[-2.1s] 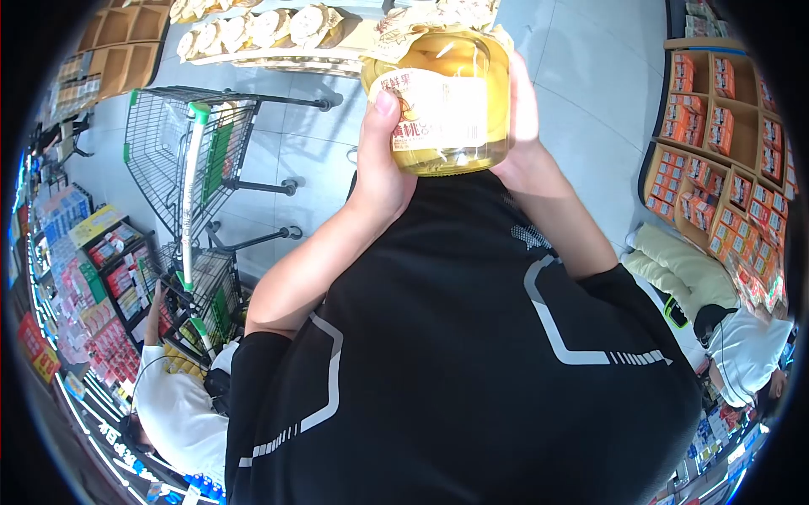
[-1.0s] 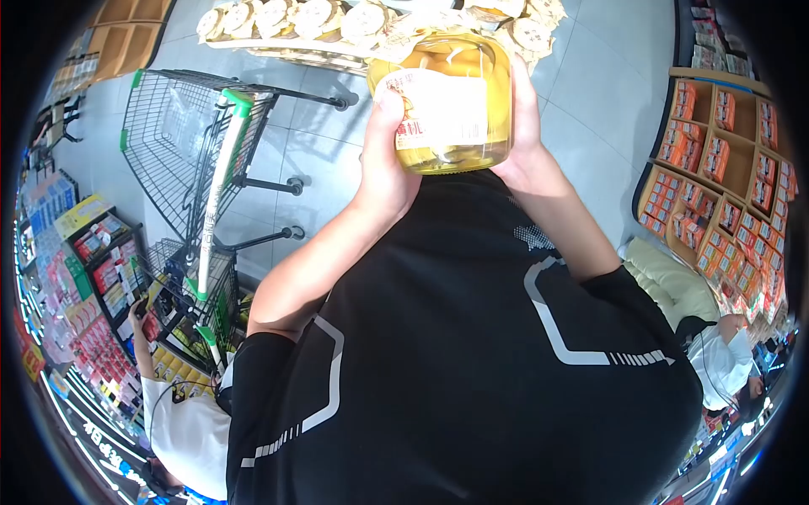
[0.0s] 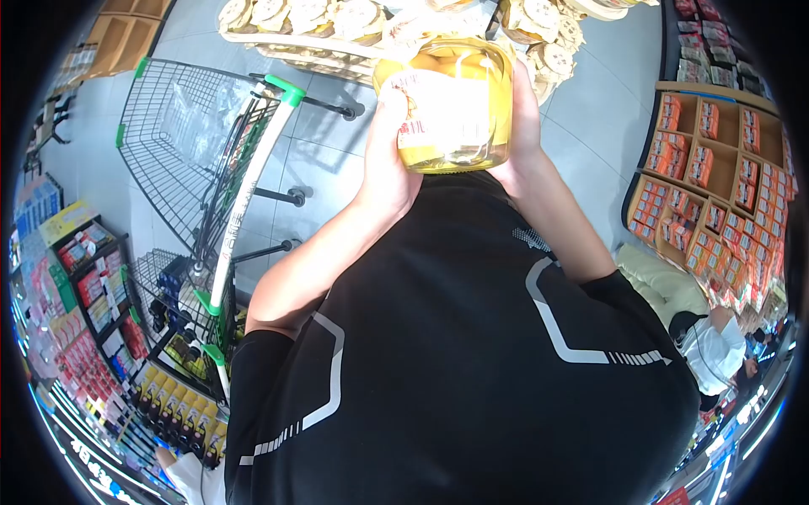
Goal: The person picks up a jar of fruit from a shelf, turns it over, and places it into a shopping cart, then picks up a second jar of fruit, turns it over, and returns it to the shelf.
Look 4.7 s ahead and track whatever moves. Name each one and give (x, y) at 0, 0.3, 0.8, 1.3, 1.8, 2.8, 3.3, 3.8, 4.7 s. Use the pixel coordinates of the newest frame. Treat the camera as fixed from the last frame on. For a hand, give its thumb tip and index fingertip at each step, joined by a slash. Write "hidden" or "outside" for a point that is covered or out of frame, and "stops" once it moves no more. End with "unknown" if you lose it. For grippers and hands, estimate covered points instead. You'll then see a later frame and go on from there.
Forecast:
glass jar of yellow fruit with paper-covered lid: (446, 98) (434, 110) (467, 121) (483, 67) (468, 45) (458, 56) (459, 52) stops
left hand: (385, 89)/(424, 70) (372, 97)/(410, 84) (453, 184)/(427, 62) (479, 44)/(454, 44) (477, 21)/(462, 33) (460, 47)/(453, 54) (469, 45)/(447, 51) (471, 46)/(452, 48) (469, 45)/(452, 46)
right hand: (512, 51)/(451, 42) (509, 57)/(446, 49) (518, 88)/(468, 85) (530, 58)/(490, 41) (509, 33)/(477, 28) (485, 46)/(464, 52) (487, 43)/(473, 52) (491, 44)/(476, 48) (489, 50)/(470, 56)

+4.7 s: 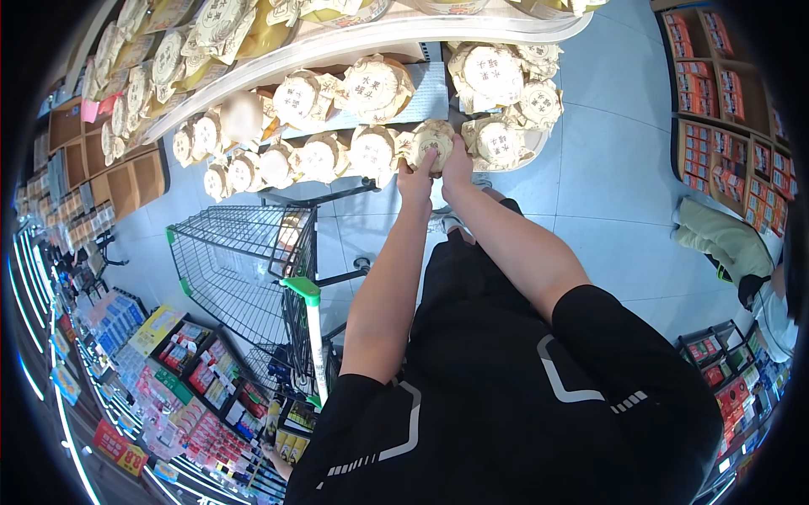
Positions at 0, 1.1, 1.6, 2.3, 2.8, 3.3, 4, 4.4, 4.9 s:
wire shopping cart with green and white handle: (248, 278) (252, 273) (253, 280) (247, 276) (240, 276) (231, 274) (225, 276) (215, 273) (204, 265)
left hand: (434, 152)/(420, 151) (285, 320)/(278, 319) (293, 325)/(286, 322) (265, 307)/(263, 306) (256, 295)/(253, 295) (249, 289)/(242, 290) (233, 290)/(228, 289) (217, 295)/(212, 293) (203, 298)/(202, 295)
right hand: (458, 136)/(445, 143) (440, 199)/(447, 202) (508, 228)/(515, 232) (463, 230)/(472, 231) (337, 215)/(342, 207) (236, 291)/(230, 285) (231, 288)/(229, 280) (214, 293)/(217, 284) (201, 294)/(206, 285)

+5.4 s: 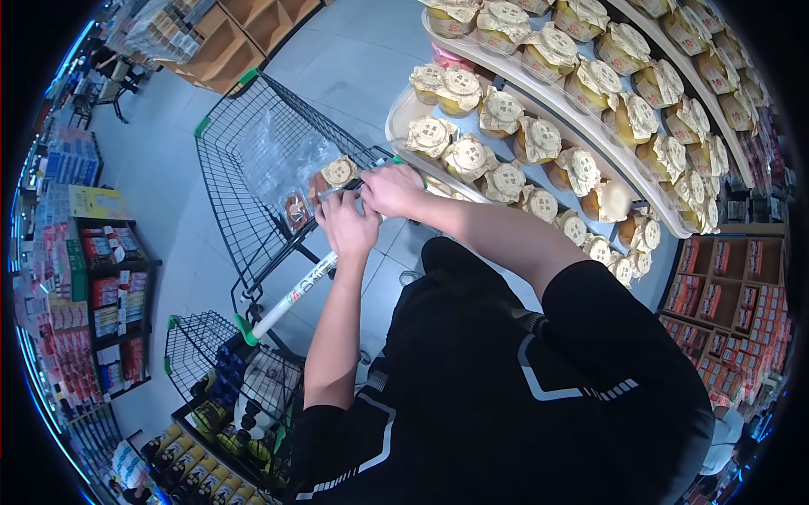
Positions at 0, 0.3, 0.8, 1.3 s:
wire shopping cart with green and white handle: (278, 174) (282, 162) (304, 135) (317, 118)
left hand: (368, 201)/(357, 195) (368, 191)/(353, 189) (376, 181)/(361, 176) (375, 192)/(356, 179)
right hand: (367, 188)/(373, 185) (369, 183)/(376, 181) (377, 175)/(380, 172) (363, 178)/(367, 177)

